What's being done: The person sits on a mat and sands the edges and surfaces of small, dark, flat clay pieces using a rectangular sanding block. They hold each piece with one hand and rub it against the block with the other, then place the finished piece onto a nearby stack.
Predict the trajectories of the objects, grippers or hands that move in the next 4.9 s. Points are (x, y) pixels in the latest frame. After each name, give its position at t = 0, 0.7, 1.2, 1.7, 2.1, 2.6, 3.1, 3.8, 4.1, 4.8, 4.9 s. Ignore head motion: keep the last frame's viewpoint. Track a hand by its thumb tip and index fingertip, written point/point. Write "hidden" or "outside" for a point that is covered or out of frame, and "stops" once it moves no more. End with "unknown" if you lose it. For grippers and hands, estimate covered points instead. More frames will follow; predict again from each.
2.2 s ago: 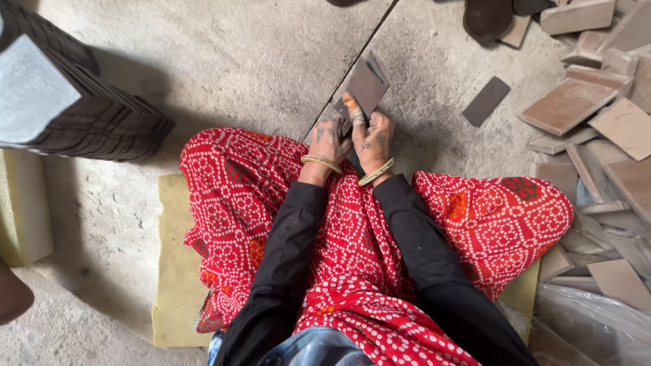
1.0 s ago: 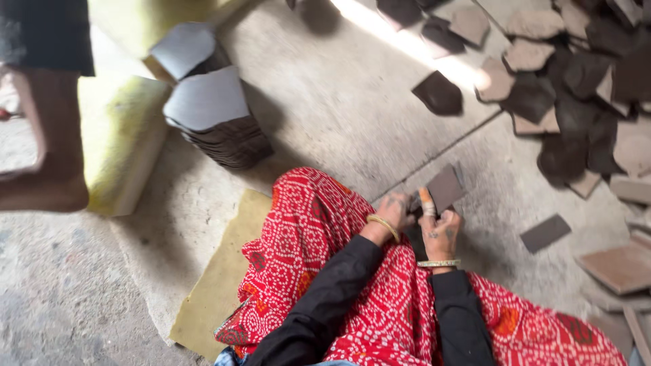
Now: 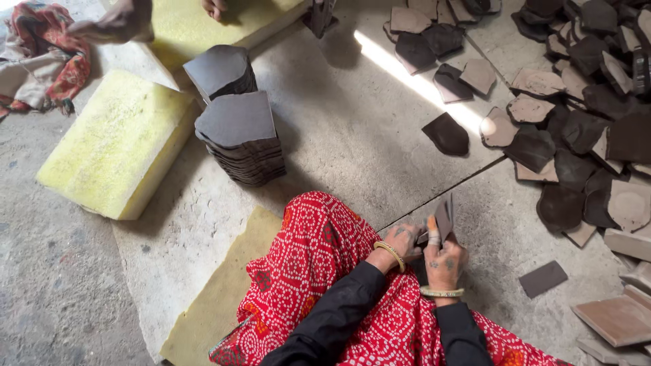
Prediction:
rectangular sanding block: (444, 221) (467, 222) (458, 222) (470, 224) (473, 233) (469, 244) (459, 234) (462, 225) (458, 225) (496, 237) (493, 239)
dark arch-shaped clay piece: (422, 239) (430, 237) (427, 234) (433, 230) (428, 230) (417, 239) (419, 240) (420, 236) (422, 232) (425, 221) (421, 218)
left hand: (421, 251)/(425, 228) (422, 251)/(431, 230) (420, 248)/(433, 228) (426, 242)/(436, 226) (418, 244)/(425, 227) (414, 252)/(420, 234) (409, 248)/(422, 231) (413, 249)/(426, 231) (419, 245)/(428, 232) (415, 236)/(436, 211) (419, 231)/(426, 207)
right hand: (436, 232)/(439, 236) (444, 237)/(448, 245) (440, 241)/(438, 250) (444, 232)/(437, 252) (444, 241)/(435, 253) (440, 247)/(425, 264) (431, 240)/(423, 256) (432, 242)/(433, 258) (433, 234)/(433, 255) (464, 241)/(457, 240) (465, 243)/(460, 250)

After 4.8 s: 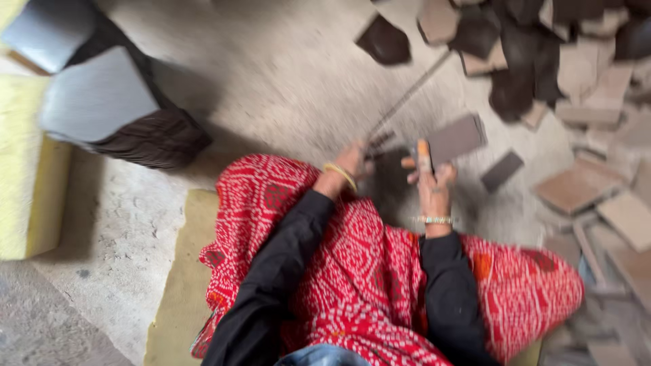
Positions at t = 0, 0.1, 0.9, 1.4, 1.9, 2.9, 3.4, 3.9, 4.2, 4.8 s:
rectangular sanding block: (451, 141) (449, 145) (402, 150) (381, 157) (379, 146) (369, 147) (373, 145) (390, 136) (386, 140) (392, 142)
dark arch-shaped clay piece: (379, 143) (374, 142) (382, 146) (348, 159) (359, 164) (360, 164) (361, 164) (368, 156) stops
left hand: (373, 162)/(388, 130) (375, 156)/(377, 128) (370, 167)/(381, 134) (360, 170)/(359, 155) (367, 162)/(366, 158) (367, 177)/(367, 163) (365, 175)/(367, 155) (363, 174)/(371, 146) (364, 172)/(370, 149) (364, 174)/(373, 151)
right hand: (421, 155)/(414, 155) (422, 156)/(419, 164) (390, 165)/(404, 140) (375, 162)/(388, 136) (380, 145)/(390, 129) (376, 136)/(386, 124) (376, 136)/(388, 127) (388, 129)/(403, 121) (385, 132)/(400, 122) (385, 137)/(410, 124)

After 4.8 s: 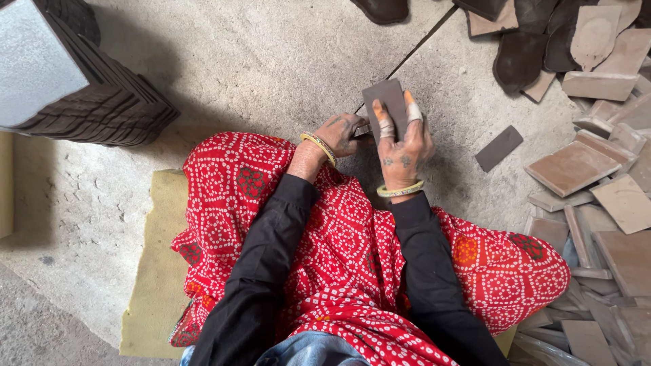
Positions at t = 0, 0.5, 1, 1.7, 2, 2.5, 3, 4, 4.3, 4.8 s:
rectangular sanding block: (388, 114) (392, 122) (387, 113) (384, 115) (421, 113) (379, 106) (365, 98) (368, 112) (375, 116) (363, 122)
dark arch-shaped clay piece: (361, 130) (364, 126) (365, 130) (361, 126) (370, 123) (365, 135) (357, 130) (368, 143) (366, 143) (356, 145)
left hand: (356, 145)/(366, 120) (360, 143)/(368, 116) (358, 142)/(371, 121) (359, 138)/(367, 113) (360, 144)/(372, 114) (358, 157)/(357, 122) (356, 152)/(356, 114) (361, 162)/(359, 126) (363, 161)/(359, 116) (364, 157)/(359, 134)
right hand: (379, 109)/(408, 94) (388, 115)/(410, 99) (382, 110)/(400, 93) (380, 112)/(397, 94) (414, 102)/(432, 89) (375, 96)/(386, 93) (362, 85)/(379, 87) (373, 100)/(377, 102) (376, 107)/(379, 107) (366, 111)/(373, 108)

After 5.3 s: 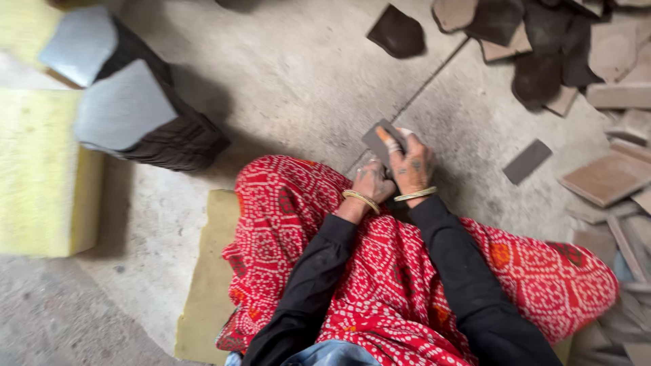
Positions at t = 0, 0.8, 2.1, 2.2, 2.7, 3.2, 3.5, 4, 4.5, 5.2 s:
rectangular sanding block: (388, 145) (416, 130) (402, 147) (395, 151) (416, 137) (421, 129) (430, 122) (415, 136) (402, 137) (417, 124)
dark arch-shaped clay piece: (387, 172) (390, 155) (394, 171) (391, 178) (399, 164) (394, 162) (397, 158) (399, 165) (391, 168) (393, 162)
left hand: (387, 182)/(386, 165) (380, 178)/(385, 147) (394, 180)/(394, 166) (393, 179)/(390, 173) (386, 180)/(401, 146) stops
right hand: (390, 136)/(396, 130) (417, 115)/(425, 110) (404, 135)/(412, 129) (400, 136)/(410, 131) (417, 130)/(427, 121) (398, 129)/(426, 121) (414, 117)/(437, 110) (408, 129)/(425, 123) (413, 127)/(424, 113) (415, 114)/(428, 106)

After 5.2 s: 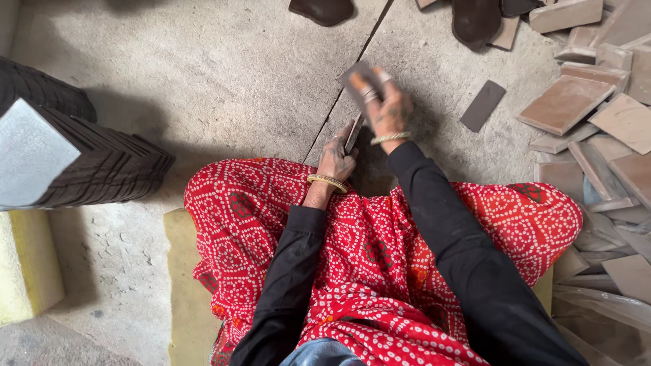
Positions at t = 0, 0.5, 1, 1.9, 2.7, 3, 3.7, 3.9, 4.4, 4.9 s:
rectangular sanding block: (365, 89) (384, 101) (349, 123) (364, 100) (345, 132) (382, 118) (333, 116) (326, 137) (314, 115) (302, 103)
dark arch-shaped clay piece: (353, 134) (354, 125) (354, 148) (353, 136) (346, 147) (354, 130) (332, 135) (345, 112) (350, 108) (350, 110)
left hand: (352, 153)/(353, 118) (352, 147)/(351, 113) (356, 149)/(352, 138) (353, 153)/(352, 120) (355, 157)/(355, 127) (367, 150)/(362, 104) (302, 106)/(336, 86) (298, 107)/(328, 82) (299, 109)/(323, 80) (291, 112)/(311, 79)
right hand: (359, 80)/(373, 69) (376, 87)/(386, 73) (344, 113)/(354, 97) (360, 93)/(379, 79) (359, 126)/(356, 115) (382, 98)/(383, 95) (322, 151)/(332, 115) (314, 169)/(321, 124) (301, 161)/(311, 109) (294, 162)/(303, 106)

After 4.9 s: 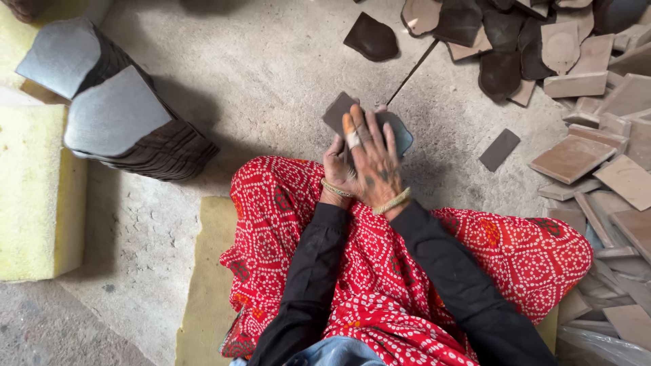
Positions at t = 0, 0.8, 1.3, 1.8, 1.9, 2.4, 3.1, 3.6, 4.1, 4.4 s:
rectangular sanding block: (349, 121) (339, 134) (337, 144) (340, 131) (335, 131) (335, 162) (347, 115) (351, 114) (356, 127) (402, 125)
dark arch-shaped clay piece: (387, 135) (380, 140) (374, 131) (379, 132) (374, 133) (360, 133) (346, 137) (341, 161) (362, 173) (356, 154)
left hand: (334, 128)/(355, 103) (322, 128)/(358, 102) (319, 124)/(352, 97) (324, 126)/(356, 96) (319, 129)/(353, 94) (322, 127)/(352, 97) (318, 132)/(345, 117) (325, 132)/(349, 107) (347, 136)/(371, 131) (327, 136)/(352, 115)
right hand: (332, 171)/(348, 124) (323, 174)/(342, 122) (325, 178)/(340, 128) (325, 180)/(340, 128) (327, 182)/(336, 130) (325, 202)/(334, 148) (334, 157)/(351, 109) (334, 155)/(351, 107) (363, 129)/(365, 123) (424, 117)/(422, 123)

